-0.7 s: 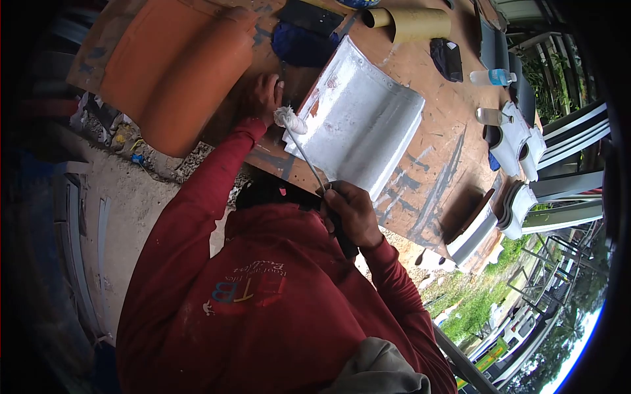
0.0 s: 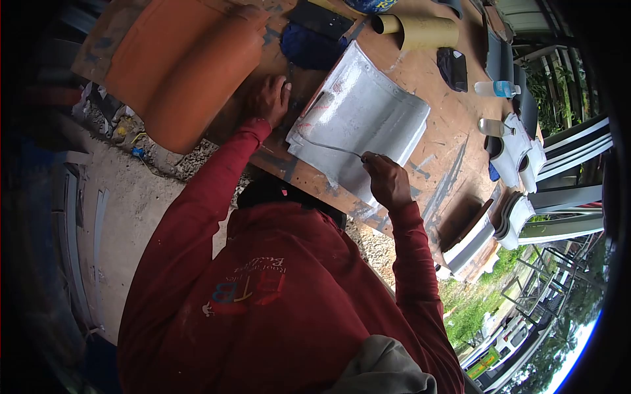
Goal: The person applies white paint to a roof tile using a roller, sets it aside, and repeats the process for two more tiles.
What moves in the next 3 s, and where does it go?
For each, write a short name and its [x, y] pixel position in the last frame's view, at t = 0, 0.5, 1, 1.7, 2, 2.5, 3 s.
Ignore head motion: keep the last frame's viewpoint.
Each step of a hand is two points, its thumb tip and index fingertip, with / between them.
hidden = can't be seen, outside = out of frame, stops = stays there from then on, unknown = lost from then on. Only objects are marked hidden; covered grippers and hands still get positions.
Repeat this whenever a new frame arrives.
small paint roller with wire handle: [312, 117] [314, 118] [322, 116] [326, 114] [353, 128] [328, 105] [334, 97]
right hand: [369, 162]/[368, 155] [372, 164]/[371, 156] [380, 158]/[380, 152] [386, 150]/[384, 144] [407, 162]/[405, 160] [380, 150]/[379, 144] [391, 134]/[390, 128]

